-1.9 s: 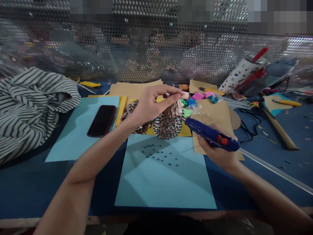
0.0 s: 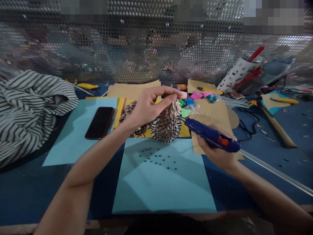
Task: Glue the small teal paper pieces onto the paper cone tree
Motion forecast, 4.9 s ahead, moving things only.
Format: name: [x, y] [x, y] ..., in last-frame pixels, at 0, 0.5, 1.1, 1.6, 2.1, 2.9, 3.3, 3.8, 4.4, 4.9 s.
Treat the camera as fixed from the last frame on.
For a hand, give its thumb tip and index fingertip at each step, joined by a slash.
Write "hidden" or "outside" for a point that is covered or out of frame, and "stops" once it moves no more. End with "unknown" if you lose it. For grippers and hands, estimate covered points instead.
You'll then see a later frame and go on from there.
left hand: [179, 95]/[184, 97] [178, 96]/[184, 97] [168, 98]/[174, 92] [142, 139]/[145, 139] [149, 150]/[152, 148] [158, 148]/[157, 149] [160, 142]/[159, 143] [163, 117]/[163, 117] [163, 116]/[162, 117] [160, 114]/[160, 116]
right hand: [198, 133]/[203, 139] [198, 135]/[203, 140] [211, 140]/[214, 133] [214, 142]/[211, 133] [181, 157]/[178, 159] [171, 156]/[170, 159] [174, 152]/[172, 155] [183, 134]/[179, 135] [178, 123]/[175, 125] [173, 118]/[170, 121]

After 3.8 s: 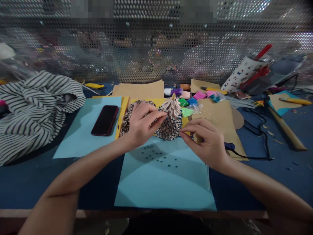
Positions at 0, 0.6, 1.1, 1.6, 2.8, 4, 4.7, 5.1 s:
left hand: [165, 115]/[164, 115] [165, 114]/[163, 114] [162, 112]/[161, 114] [157, 109]/[160, 114] [163, 119]/[168, 120] [163, 119]/[167, 120] [163, 119]/[167, 119] [173, 100]/[170, 94]
right hand: [183, 131]/[180, 133] [179, 121]/[176, 122] [174, 116]/[171, 118] [173, 115]/[172, 118] [178, 158]/[176, 161] [178, 115]/[178, 116] [181, 116]/[180, 117] [185, 147]/[182, 147]

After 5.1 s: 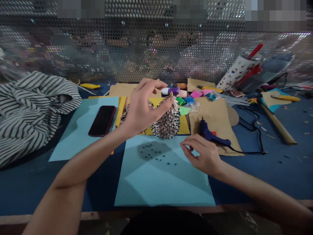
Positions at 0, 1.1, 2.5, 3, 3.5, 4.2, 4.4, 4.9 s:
blue hot glue gun: [208, 133] [208, 133] [208, 132] [230, 121] [224, 136] [213, 140] [211, 139] [210, 140]
left hand: [170, 98]/[167, 93] [178, 98]/[177, 102] [198, 177]/[193, 156] [201, 173]/[195, 154] [173, 100]/[177, 102] [175, 98]/[176, 101] stops
right hand: [184, 145]/[181, 145] [182, 144]/[185, 133] [214, 138]/[208, 131] [223, 129]/[224, 123] [206, 138]/[209, 142] [196, 139]/[204, 143] [195, 138]/[204, 144] [195, 140]/[205, 146]

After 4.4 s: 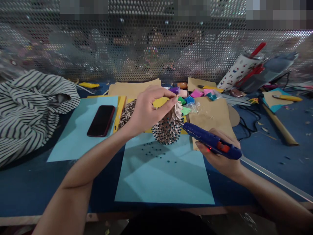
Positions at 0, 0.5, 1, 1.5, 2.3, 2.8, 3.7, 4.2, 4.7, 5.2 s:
blue hot glue gun: [212, 141] [211, 142] [210, 142] [218, 140] [215, 140] [235, 143] [204, 138] [210, 141] stops
small teal paper piece: [176, 162] [176, 162] [176, 162] [176, 162] [176, 162] [176, 162] [176, 162] [176, 162] [177, 162] [181, 151]
left hand: [176, 99]/[176, 102] [176, 99]/[176, 102] [176, 99]/[176, 102] [175, 98]/[176, 102] [176, 99]/[176, 102] [175, 99]/[176, 102] [159, 151]/[159, 151] [160, 149]/[158, 151] [163, 144]/[162, 145] [175, 121]/[175, 124]
right hand: [196, 140]/[205, 146] [195, 141]/[205, 148] [195, 141]/[205, 148] [199, 139]/[209, 145] [199, 138]/[209, 147] [212, 141]/[219, 141] [209, 149]/[202, 135] [177, 161]/[175, 161] [178, 159]/[177, 163] [183, 148]/[181, 151]

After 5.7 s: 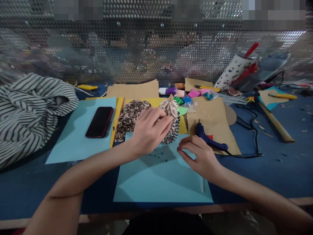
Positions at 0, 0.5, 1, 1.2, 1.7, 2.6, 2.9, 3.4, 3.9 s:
small teal paper piece: [178, 149] [181, 137] [178, 116] [175, 116] hidden hidden hidden hidden hidden
left hand: [170, 120]/[171, 120] [169, 118]/[171, 114] [164, 116]/[170, 112] [165, 118]/[173, 116] [165, 119]/[172, 118] [172, 94]/[168, 101] [173, 88]/[171, 94] [178, 89]/[178, 93] [176, 87]/[177, 91]
right hand: [180, 148]/[178, 151] [185, 137]/[182, 139] [180, 115]/[178, 117] [180, 116]/[178, 117] [179, 116]/[177, 118] [180, 154]/[178, 156] stops

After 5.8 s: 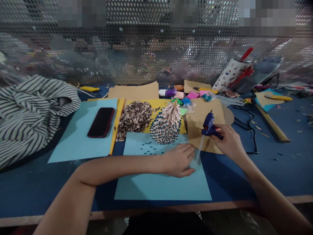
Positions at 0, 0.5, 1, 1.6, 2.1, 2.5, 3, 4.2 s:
blue hot glue gun: [210, 126] [220, 117] [213, 130] [201, 152] [201, 151] [201, 151] [206, 149] [210, 145]
left hand: [195, 172]/[193, 154] [213, 202]/[205, 160] [178, 96]/[181, 99] [179, 103]/[181, 104] [180, 102]/[181, 104] [179, 102]/[180, 104] [180, 102]/[180, 104] [177, 99]/[178, 103]
right hand: [211, 133]/[211, 127] [212, 129]/[216, 120] unknown

